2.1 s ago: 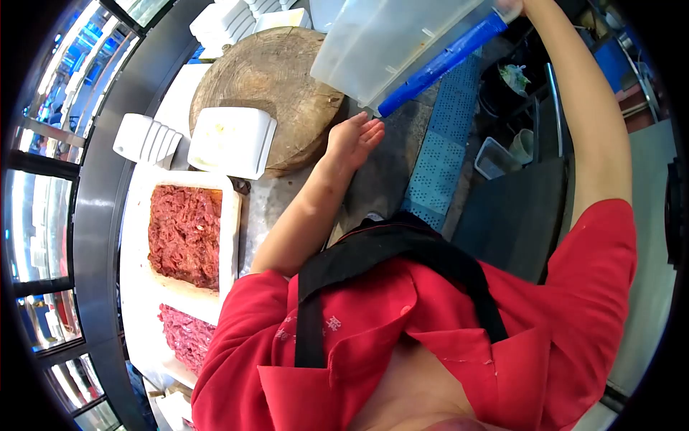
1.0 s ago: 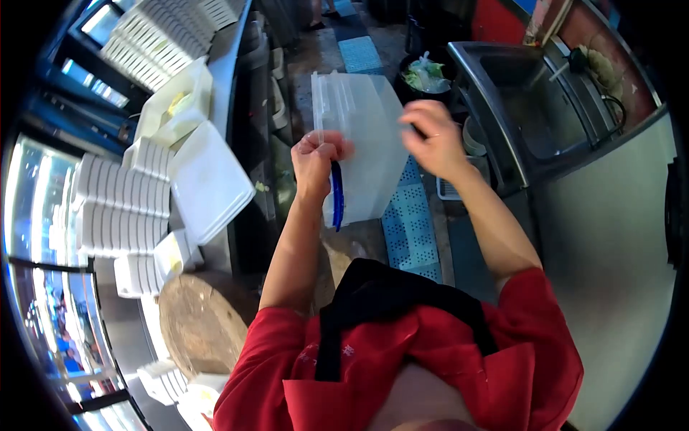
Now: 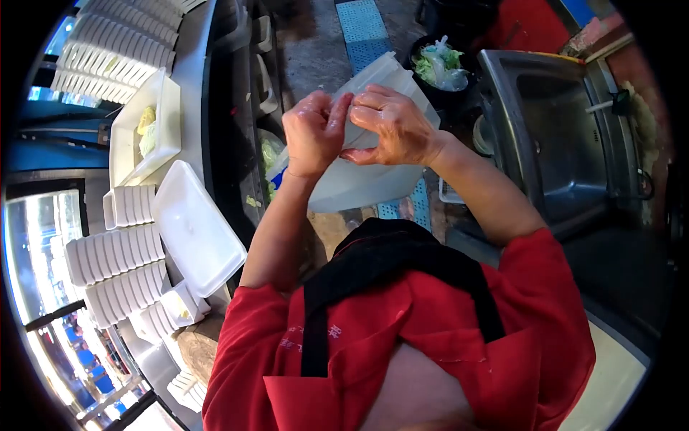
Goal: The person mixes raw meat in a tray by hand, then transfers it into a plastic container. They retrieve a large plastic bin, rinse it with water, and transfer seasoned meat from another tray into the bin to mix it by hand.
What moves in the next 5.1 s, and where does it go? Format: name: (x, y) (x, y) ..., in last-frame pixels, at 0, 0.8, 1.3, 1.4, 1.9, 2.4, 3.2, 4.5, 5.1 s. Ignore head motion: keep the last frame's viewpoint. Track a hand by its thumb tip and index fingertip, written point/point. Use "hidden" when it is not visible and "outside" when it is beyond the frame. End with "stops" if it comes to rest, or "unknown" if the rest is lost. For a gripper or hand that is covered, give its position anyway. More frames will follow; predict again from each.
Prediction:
clear plastic bin with blue latches: (355, 140) (417, 110) (371, 85) (369, 75) (401, 117) (366, 152) (378, 118) (371, 127) (296, 98)
plain clear plastic bin: (368, 145) (428, 116) (395, 91) (393, 81) (424, 121) (378, 161) (390, 116) (378, 129) (392, 117)
left hand: (348, 99)/(331, 115) (384, 107)/(362, 124) (387, 137)/(365, 147) (390, 144)/(367, 146) (401, 95)/(403, 91) (368, 138)/(369, 133) (393, 143)/(378, 132) (377, 141)/(378, 142) (255, 126)/(258, 128)
right hand: (348, 155)/(357, 123) (460, 56)/(472, 77) (430, 40)/(439, 42) (415, 30)/(429, 35) (410, 96)/(425, 90) (382, 132)/(391, 128) (404, 135)/(407, 128) (388, 120)/(395, 114) (405, 100)/(413, 96)

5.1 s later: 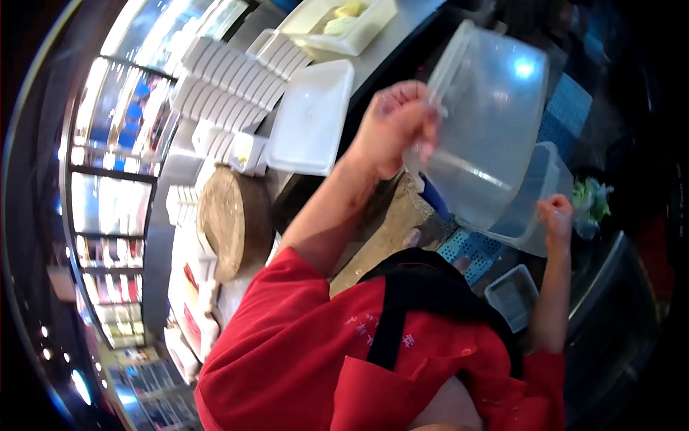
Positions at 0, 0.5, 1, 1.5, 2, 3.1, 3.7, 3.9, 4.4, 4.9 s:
clear plastic bin with blue latches: (479, 124) (253, 122) (104, 164) (300, 120) (363, 114) (205, 372) (242, 396) (242, 392) stops
plain clear plastic bin: (522, 203) (351, 205) (229, 209) (218, 203) stops
white tray stained with orange marinade: (194, 286) (194, 286) (194, 286) (194, 286) (194, 286) (194, 286) (194, 286) (184, 281) (173, 271) (169, 303)
pile of pink raw sliced meat: (193, 328) (193, 328) (193, 328) (193, 328) (193, 328) (193, 328) (193, 328) (193, 328) (193, 328) (207, 323)
pile of red seasoned meat: (191, 280) (191, 280) (191, 280) (191, 280) (191, 280) (191, 280) (191, 280) (186, 283) (172, 273) (167, 305)

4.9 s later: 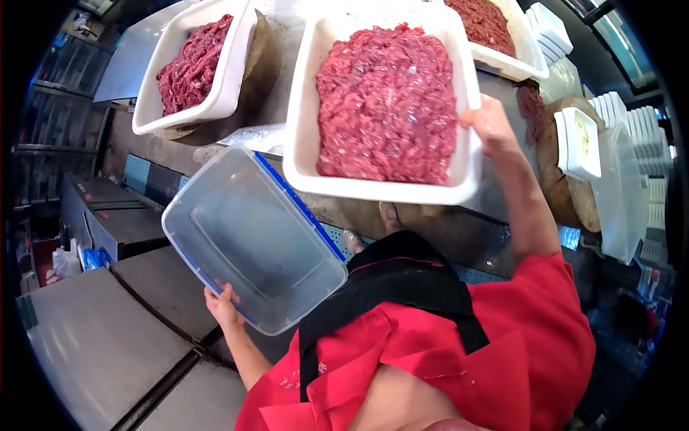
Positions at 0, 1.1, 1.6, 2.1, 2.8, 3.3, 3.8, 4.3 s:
clear plastic bin with blue latches: (254, 239) (354, 84) stops
large white plastic tray: (382, 102) (509, 192) (510, 188) (479, 50) (433, 19) outside outside outside
pile of pink raw sliced meat: (385, 106) (496, 192) (502, 193) (467, 37) (365, 39) (328, 72) (328, 72) (336, 76)
left hand: (228, 284)/(217, 280) (400, 164)/(386, 152) (443, 147)/(439, 153) outside outside outside outside (362, 70)/(356, 68)
right hand: (461, 118)/(452, 105) (554, 238)/(553, 226) (575, 244)/(573, 221) unknown

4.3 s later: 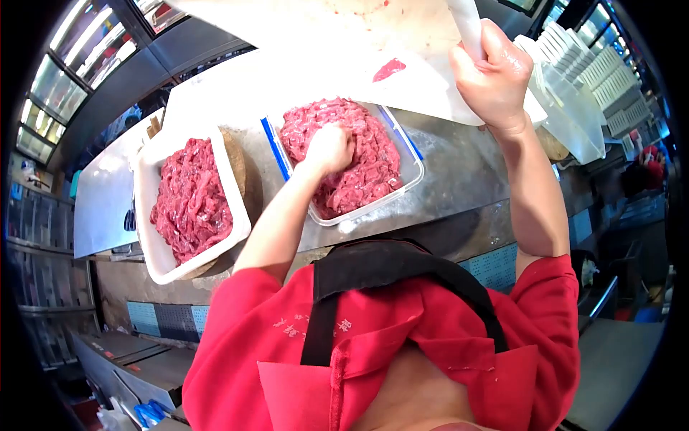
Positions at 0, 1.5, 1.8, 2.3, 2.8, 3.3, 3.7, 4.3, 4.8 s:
clear plastic bin with blue latches: (342, 159) (342, 159) (342, 159) (342, 159) (342, 159) (448, 142) (397, 138) (334, 140) (302, 132)
plain clear plastic bin: (571, 113) (571, 113) (571, 113) (571, 113) (571, 113) (571, 113) (571, 113) (569, 108) (564, 100)
large white plastic tray: (366, 43) (562, 180) (573, 239) (579, 262) (577, 251) (610, 318) hidden hidden hidden
pile of pink raw sliced meat: (342, 156) (343, 153) (349, 142) (349, 146) (338, 132) (441, 139) (393, 134) (332, 136) (300, 129)
left hand: (353, 142)/(345, 142) (350, 141)/(340, 109) (391, 184)/(391, 155) (357, 170)/(344, 134) (346, 136)/(335, 124) (475, 136)/(459, 133) (426, 190)/(414, 200) (328, 195)/(341, 198) (289, 179)/(294, 198)
right hand: (463, 44)/(469, 47) (617, 234)/(630, 233) (606, 292)/(610, 296) (586, 315)/(589, 319) (579, 290)/(579, 290) (610, 330)/(609, 329) (564, 210)/(564, 208) (585, 131)/(584, 141) (587, 124)/(589, 126)

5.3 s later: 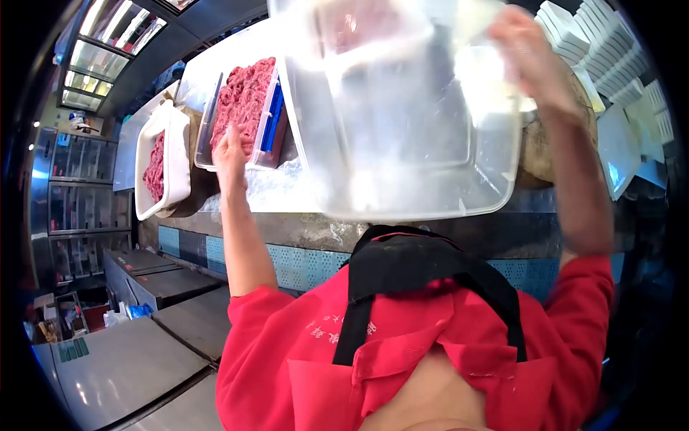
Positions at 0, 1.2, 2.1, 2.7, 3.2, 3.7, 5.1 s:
plain clear plastic bin: (401, 108) (290, 147) stops
white tray stained with orange marinade: (361, 27) (369, 42) outside (386, 77) (380, 94) (369, 86) (314, 86)
pile of pink raw sliced meat: (241, 108) (221, 115) stops
pile of red seasoned meat: (357, 24) (362, 41) outside (399, 69) (392, 86) (380, 102) (393, 122)
left hand: (235, 125)/(249, 132) (310, 34)/(311, 37) outside (306, 51)/(329, 57) (308, 49)/(342, 51) (317, 41)/(338, 37) (370, 116)/(357, 86)
right hand: (497, 33)/(501, 41) (408, 7)/(415, 7) outside (437, 37)/(437, 33) (387, 88)/(390, 93) (392, 98)/(387, 97) (373, 105)/(367, 97)

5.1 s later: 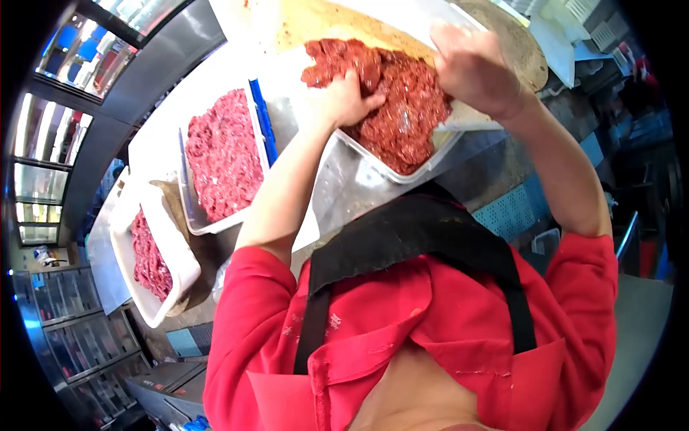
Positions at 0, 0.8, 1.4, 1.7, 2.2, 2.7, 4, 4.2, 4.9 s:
white tray stained with orange marinade: (361, 54) (341, 37) (348, 42) (344, 16) (440, 35) (609, 135) hidden hidden hidden
pile of red seasoned meat: (390, 99) (384, 103) (386, 101) (374, 113) (374, 113) (374, 113) (373, 107) (366, 115) (364, 118)
left hand: (380, 94)/(349, 75) (288, 62)/(271, 63) (265, 25)/(259, 28) (242, 12)/(240, 13) outside (387, 66)/(376, 67) (401, 110)/(356, 110) (382, 105)/(331, 121) (372, 94)/(358, 86)
right hand: (440, 50)/(436, 43) (438, 59)/(432, 50) (440, 67)/(442, 63) (435, 20)/(429, 13) (539, 35)/(532, 13) (641, 187)/(637, 181) (440, 127)/(421, 83) (413, 138)/(394, 78) (375, 64)/(367, 52)

